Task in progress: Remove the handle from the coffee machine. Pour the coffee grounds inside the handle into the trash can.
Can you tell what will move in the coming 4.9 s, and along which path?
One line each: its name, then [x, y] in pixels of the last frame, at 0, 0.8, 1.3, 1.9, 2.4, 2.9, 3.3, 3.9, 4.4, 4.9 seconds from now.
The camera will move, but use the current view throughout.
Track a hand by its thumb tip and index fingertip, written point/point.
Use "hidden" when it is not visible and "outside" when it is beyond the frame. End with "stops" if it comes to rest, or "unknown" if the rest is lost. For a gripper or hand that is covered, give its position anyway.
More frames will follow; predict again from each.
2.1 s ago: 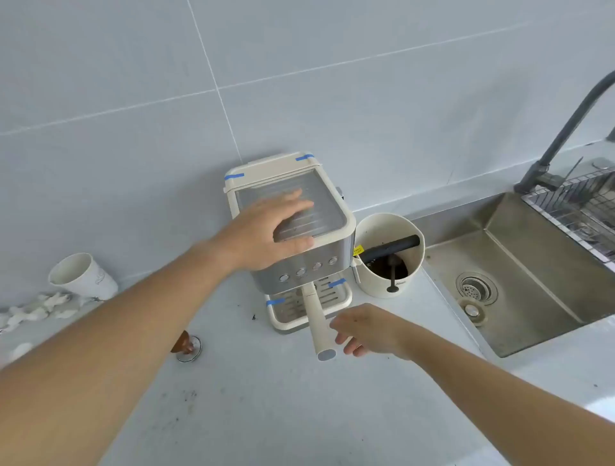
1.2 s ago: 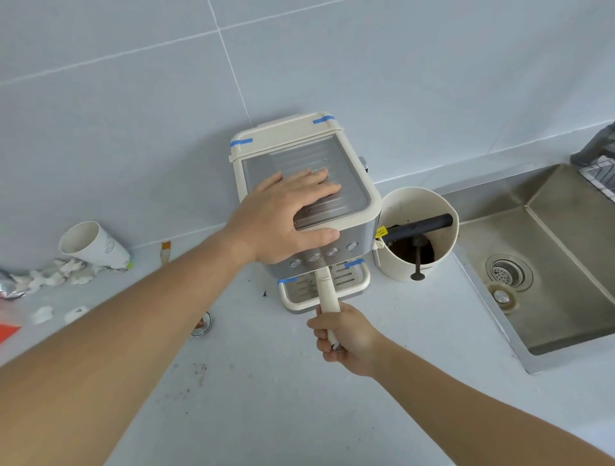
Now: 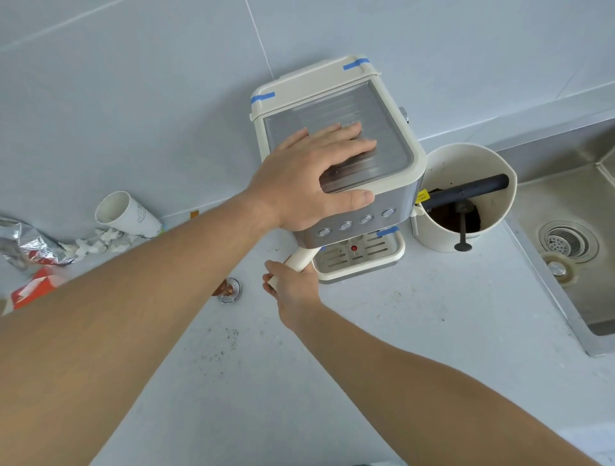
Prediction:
cream-handled portafilter: [300, 258] [336, 296] [394, 341] [511, 310] [564, 212] [531, 195] [505, 187] [498, 190] stops
left hand: [370, 191]/[374, 139] [369, 192]/[375, 137] [369, 191]/[368, 137] [381, 171]/[369, 138] [386, 158]/[376, 117] [382, 146]/[376, 115] [381, 144]/[376, 115] stops
right hand: [266, 267]/[279, 264] [296, 332]/[312, 325] [364, 394]/[380, 378] [489, 362]/[495, 361] [569, 220]/[525, 232] [520, 214]/[515, 218] [510, 212]/[510, 208] [501, 217]/[507, 209] [496, 222]/[507, 214] [496, 220]/[508, 216]

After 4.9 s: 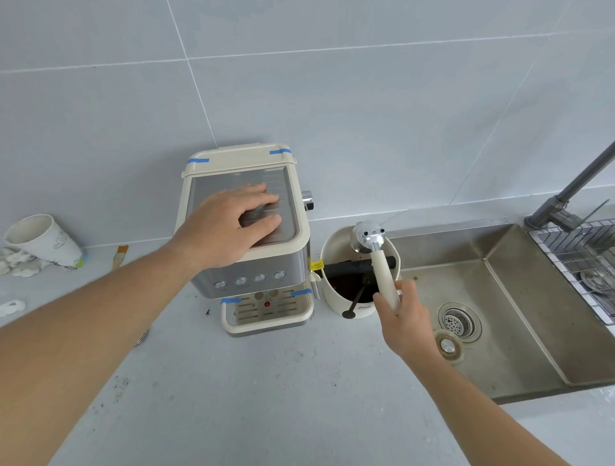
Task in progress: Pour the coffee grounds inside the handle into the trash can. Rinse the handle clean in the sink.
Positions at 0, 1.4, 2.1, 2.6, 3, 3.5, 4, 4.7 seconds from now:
cream-handled portafilter: [381, 270] [392, 276] [405, 284] [405, 271] [439, 264] [596, 280] outside [596, 272]
left hand: [275, 215]/[279, 193] [275, 216]/[279, 194] [273, 219]/[278, 196] [275, 220]/[278, 196] [315, 208]/[324, 199] [559, 267]/[555, 282] outside/[614, 290] [595, 261]/[607, 261]
right hand: [378, 294]/[388, 292] [379, 296]/[386, 295] [408, 301]/[374, 300] [405, 282]/[377, 282] [442, 277]/[410, 281] outside/[564, 307] outside/[603, 320] outside

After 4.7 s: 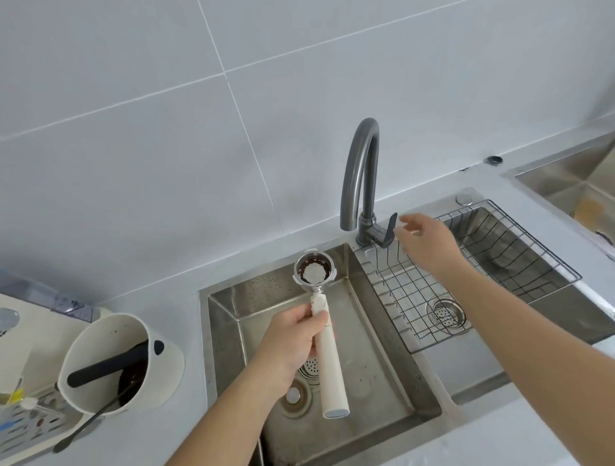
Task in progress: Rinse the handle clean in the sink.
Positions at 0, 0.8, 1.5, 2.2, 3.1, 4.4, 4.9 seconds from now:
cream-handled portafilter: [323, 329] [338, 317] [342, 314] [342, 321] [339, 318] [337, 311] [348, 311]
left hand: [326, 314]/[335, 313] [341, 301]/[349, 302] [345, 298]/[352, 303] [348, 303]/[354, 304] [346, 298]/[353, 305] [343, 297]/[351, 298] [352, 290]/[365, 298]

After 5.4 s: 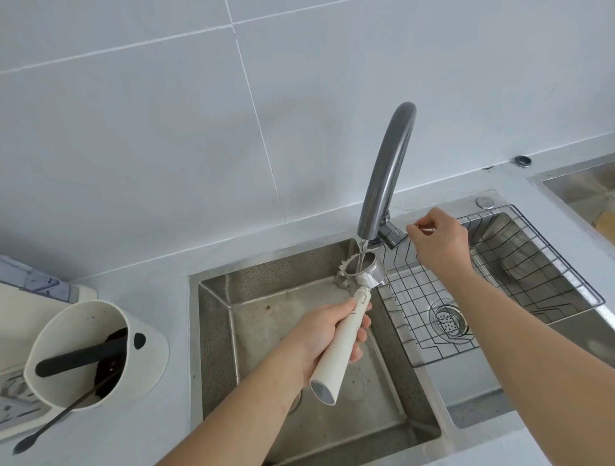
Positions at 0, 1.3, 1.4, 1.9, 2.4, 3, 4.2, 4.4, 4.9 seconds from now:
cream-handled portafilter: [350, 325] [322, 325] [321, 332] [332, 343] [344, 331] [347, 323] [297, 314] [294, 305] [282, 299]
left hand: [359, 303]/[376, 312] [333, 310]/[341, 310] [332, 315]/[337, 324] [339, 324]/[345, 331] [353, 311]/[362, 321] [357, 304]/[365, 307] [312, 309]/[323, 291] [307, 303]/[317, 284] [295, 303]/[299, 276]

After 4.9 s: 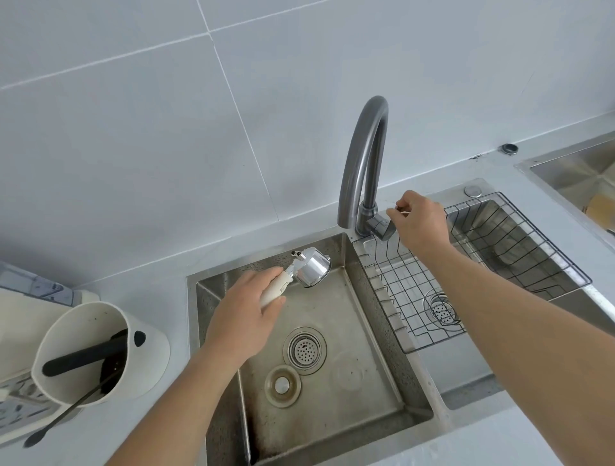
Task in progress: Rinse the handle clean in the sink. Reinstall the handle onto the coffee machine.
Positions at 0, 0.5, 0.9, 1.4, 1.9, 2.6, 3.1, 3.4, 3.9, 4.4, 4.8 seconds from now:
cream-handled portafilter: [272, 291] [269, 302] [281, 324] [281, 344] [209, 388] outside outside outside outside outside outside
left hand: [284, 294]/[287, 269] [281, 301]/[286, 281] [286, 305]/[292, 301] [285, 322]/[295, 317] [212, 369]/[225, 354] outside outside outside outside outside outside
right hand: [393, 207]/[400, 210] [393, 207]/[400, 202] [387, 269]/[388, 257] [311, 358]/[301, 370] [201, 456]/[201, 441] outside outside outside outside outside outside

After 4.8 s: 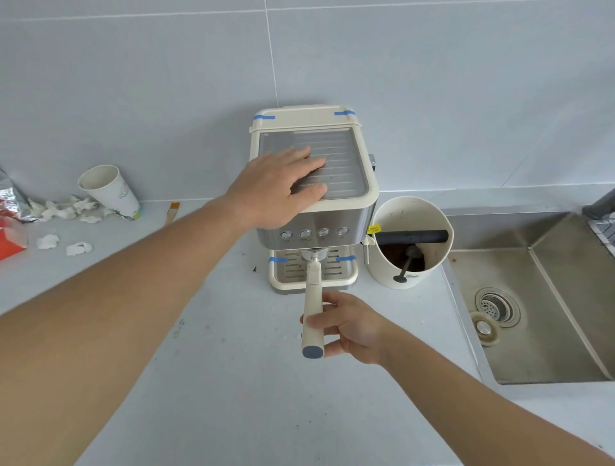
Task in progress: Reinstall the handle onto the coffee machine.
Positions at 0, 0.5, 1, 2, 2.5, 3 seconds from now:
cream-handled portafilter: [313, 293] [299, 273] [279, 269] [273, 265] [294, 270] [309, 271]
left hand: [321, 183]/[322, 158] [312, 185]/[323, 156] [312, 182]/[324, 153] [313, 182]/[323, 152] [332, 169]/[329, 150] [333, 170]/[331, 148]
right hand: [306, 324]/[303, 304] [285, 296]/[286, 278] [257, 285]/[268, 267] [248, 279]/[262, 259] [275, 276]/[277, 271] [291, 304]/[292, 277]

